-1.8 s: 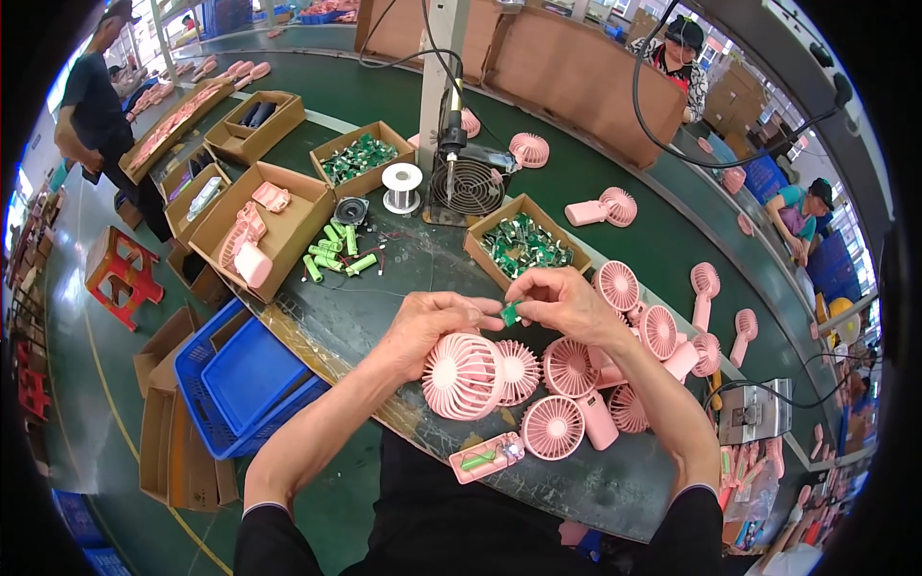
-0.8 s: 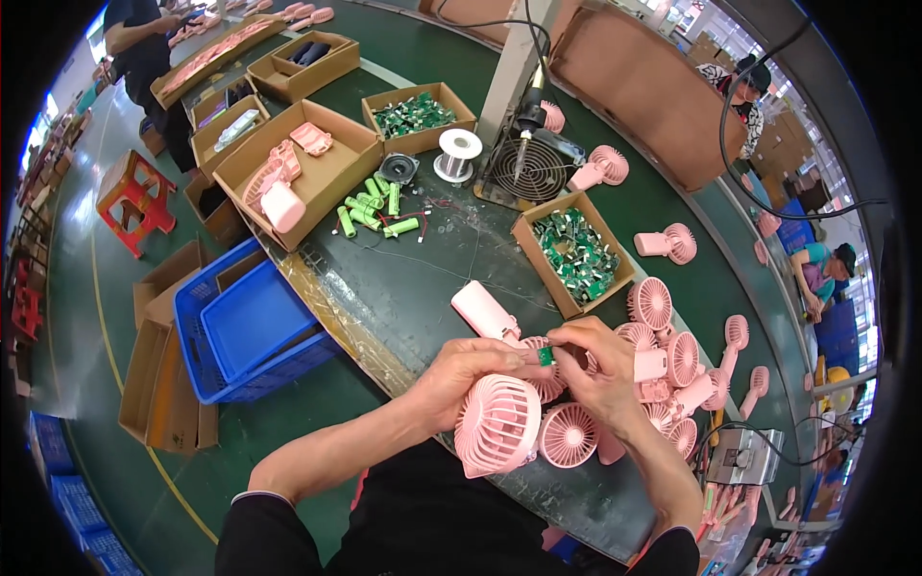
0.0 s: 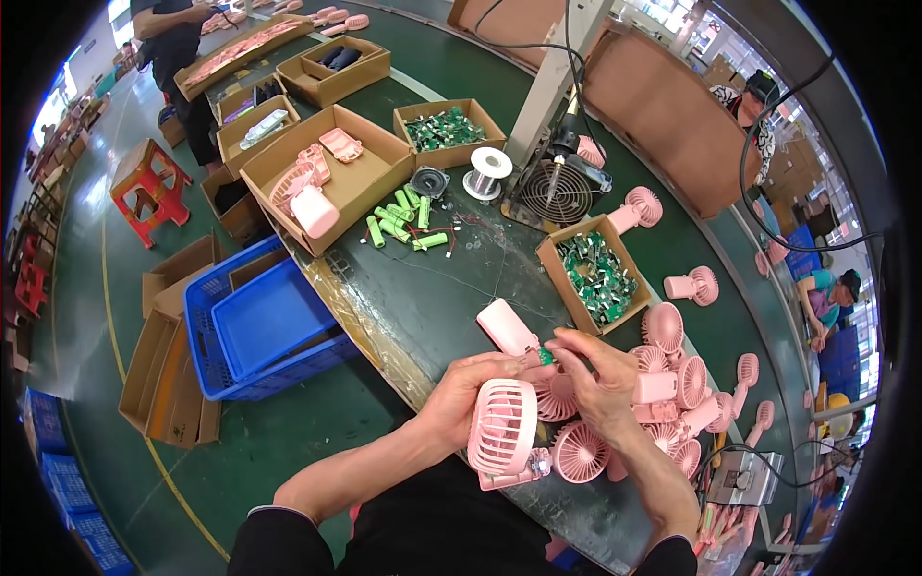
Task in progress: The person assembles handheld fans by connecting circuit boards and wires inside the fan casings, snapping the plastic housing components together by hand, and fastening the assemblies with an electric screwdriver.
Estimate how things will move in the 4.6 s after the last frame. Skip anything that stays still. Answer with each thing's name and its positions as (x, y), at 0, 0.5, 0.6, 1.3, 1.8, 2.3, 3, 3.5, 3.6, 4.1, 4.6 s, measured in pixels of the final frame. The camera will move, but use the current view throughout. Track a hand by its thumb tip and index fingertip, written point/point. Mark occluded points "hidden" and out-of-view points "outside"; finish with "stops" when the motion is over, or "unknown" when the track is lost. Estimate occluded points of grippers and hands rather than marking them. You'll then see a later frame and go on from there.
pink round fan head: (503, 428) (439, 413) (415, 414) (425, 389) (433, 384) (436, 407) (460, 413) (483, 382) (490, 378) (505, 347) (517, 343)
small green circuit board: (546, 356) hidden hidden hidden hidden (494, 333) (527, 317) (548, 307) (550, 301) (549, 277) (553, 278)
thin solder wire: (500, 274) (500, 274) (500, 274) (495, 245) (475, 284) (504, 283) hidden hidden hidden hidden hidden
left hand: (515, 360)/(536, 358) (442, 353)/(460, 350) (423, 356)/(432, 361) (433, 333)/(435, 340) (455, 325)/(467, 328) (479, 353)/(479, 360) (504, 366)/(501, 372) (506, 324)/(512, 328) (506, 321)/(514, 323) (515, 285)/(526, 288) (519, 280)/(526, 284)
right hand: (557, 355)/(560, 331) (528, 282)/(526, 272) (515, 279)/(522, 273) (502, 279)/(506, 276) (486, 261)/(492, 258) (499, 329)/(494, 330) (529, 342)/(524, 342) (566, 301)/(567, 308) (570, 299)/(572, 302) (567, 299)/(570, 297) (569, 286)/(577, 278)

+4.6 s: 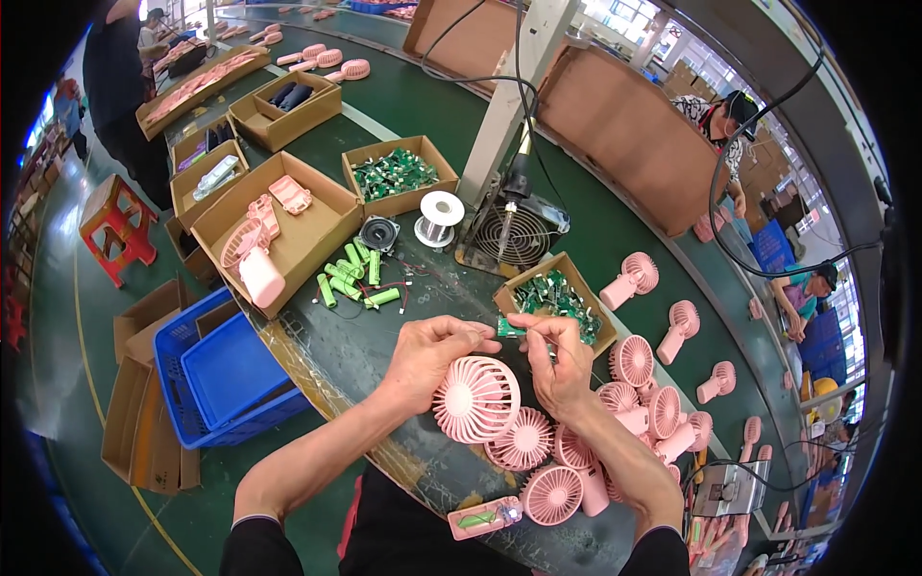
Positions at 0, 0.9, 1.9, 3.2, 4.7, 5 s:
pink round fan head: (477, 399) (499, 373) (497, 360) (489, 398) (494, 361) (494, 356)
small green circuit board: (510, 330) (511, 309) (513, 295) (520, 325) (505, 296) (505, 294)
left hand: (475, 335)/(482, 337) (488, 311)/(491, 316) (489, 298)/(491, 302) (504, 339)/(508, 342) (487, 299)/(487, 304) (490, 295)/(489, 301)
right hand: (528, 336)/(536, 328) (523, 318)/(531, 313) (524, 308)/(535, 301) (537, 337)/(538, 332) (524, 301)/(532, 299) (520, 301)/(531, 297)

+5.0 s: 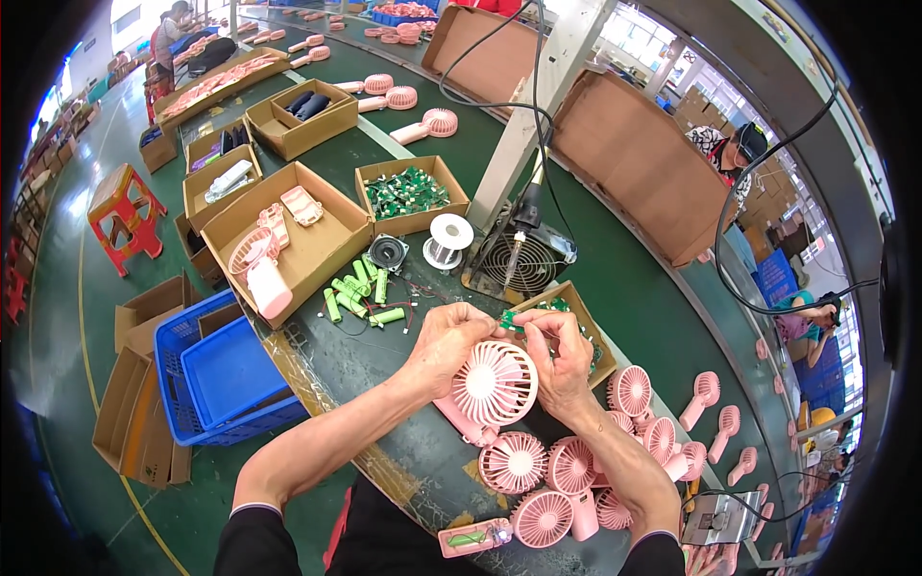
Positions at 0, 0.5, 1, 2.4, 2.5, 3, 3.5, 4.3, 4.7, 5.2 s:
pink round fan head: (494, 382) (498, 371) (497, 359) (494, 351) (495, 351) (494, 354) (496, 358) (494, 361) (487, 365) (486, 364)
small green circuit board: (509, 321) (512, 310) (511, 301) (512, 292) (511, 293) (510, 295) (510, 299) stops
left hand: (494, 322)/(493, 328) (495, 310)/(494, 317) (493, 299)/(494, 305) (493, 291)/(493, 298) (493, 291)/(493, 297) (492, 297)/(492, 300) (493, 300)/(491, 304) stops
right hand: (524, 329)/(535, 326) (531, 316)/(536, 315) (531, 305)/(536, 305) stops

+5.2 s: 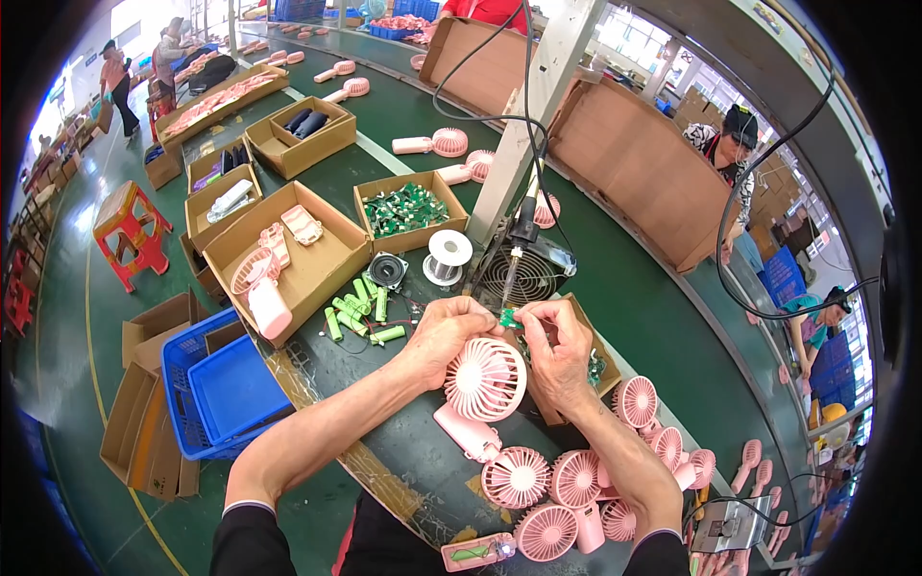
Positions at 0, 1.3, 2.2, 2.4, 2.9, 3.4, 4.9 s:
pink round fan head: (486, 379) hidden (479, 373) (479, 377) (478, 388) (481, 423) (441, 500)
small green circuit board: (509, 318) (507, 312) (508, 313) (510, 314) (509, 325) (517, 352) (475, 427)
right hand: (526, 318)/(532, 317) (525, 313)/(531, 311) (522, 315)/(530, 310) (523, 317)/(531, 311) (526, 329)/(533, 326) (536, 358)/(545, 353) (493, 429)/(491, 434)

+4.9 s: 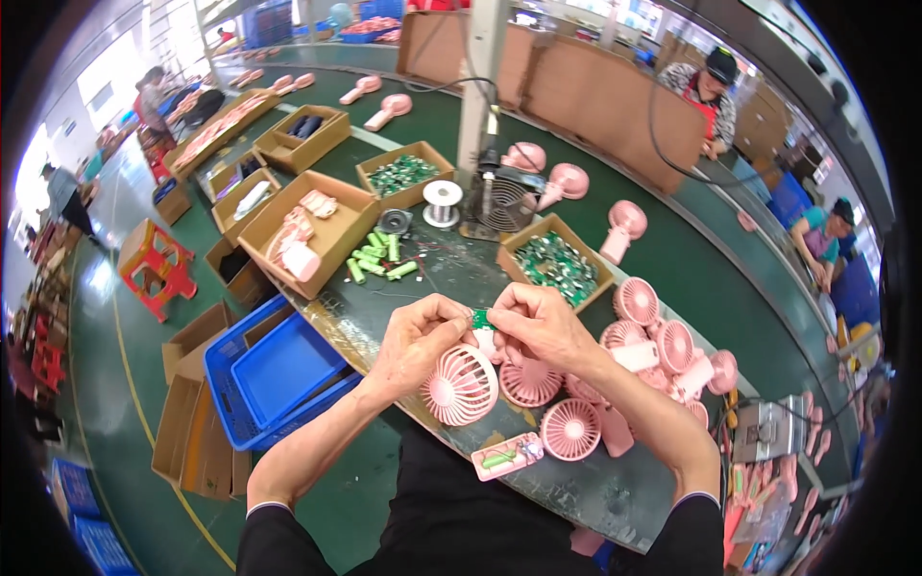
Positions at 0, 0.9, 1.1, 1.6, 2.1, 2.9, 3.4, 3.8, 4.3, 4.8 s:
pink round fan head: (460, 384) (719, 305) (745, 279) (725, 239) (709, 209) hidden hidden hidden hidden hidden
pink fan with open handle and green battery: (547, 439) (547, 439) (547, 439) (547, 439) (547, 439) (547, 439) (545, 434) (539, 449) (530, 453) (526, 448)
left hand: (461, 323)/(467, 327) (629, 292)/(619, 270) (474, 377)/(463, 380) (429, 420)/(419, 422) (446, 411)/(436, 412) (494, 458)/(495, 419) (511, 460)/(522, 422) (524, 473)/(517, 465) (531, 475)/(534, 473) (527, 468)/(530, 463)
right hand: (496, 315)/(497, 324) (718, 310)/(712, 313) (745, 271)/(736, 286) (723, 238)/(719, 246) (731, 258)/(737, 252) (578, 492)/(592, 462) (557, 460)/(583, 411) (555, 466)/(573, 416) (558, 487)/(557, 476) (544, 473)/(542, 472)

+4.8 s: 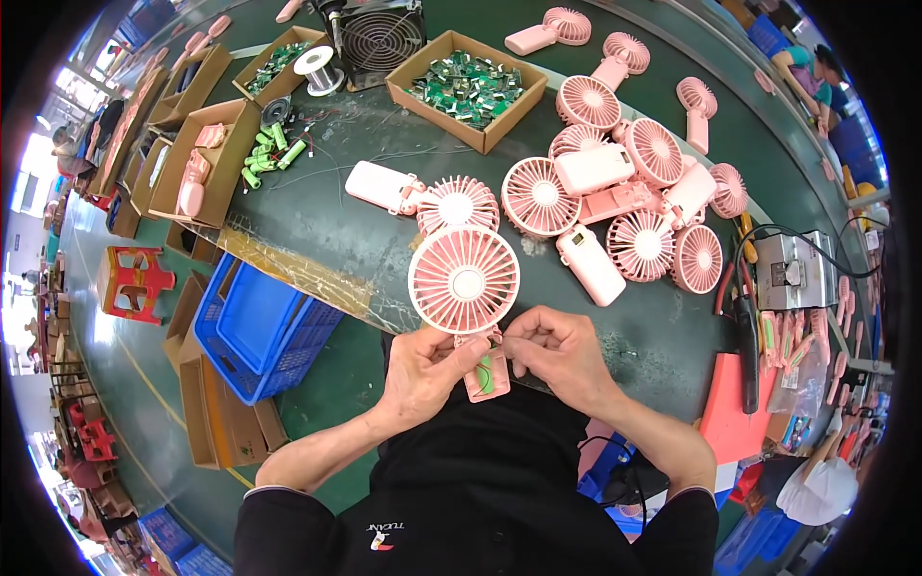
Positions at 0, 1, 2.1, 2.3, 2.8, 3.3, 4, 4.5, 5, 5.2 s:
pink fan with open handle and green battery: (471, 317) (447, 315) (440, 312) (440, 311) (421, 306) (421, 301) (346, 314) (309, 305) (318, 305) (321, 305)
left hand: (482, 343)/(490, 335) (476, 336)/(478, 322) (467, 333)/(471, 315) (463, 331)/(468, 313) (451, 325)/(454, 306) (447, 323)/(455, 300) (365, 338)/(395, 318) (320, 321)/(353, 302) (337, 327)/(354, 305) (343, 330)/(356, 306)
right hand: (509, 344)/(508, 344) (499, 346)/(496, 328) (494, 325)/(494, 318) (492, 328)/(491, 321) (479, 339)/(474, 310) (487, 335)/(472, 309) (418, 359)/(374, 340) (359, 336)/(327, 320) (369, 309)/(375, 310) (366, 307)/(374, 308)

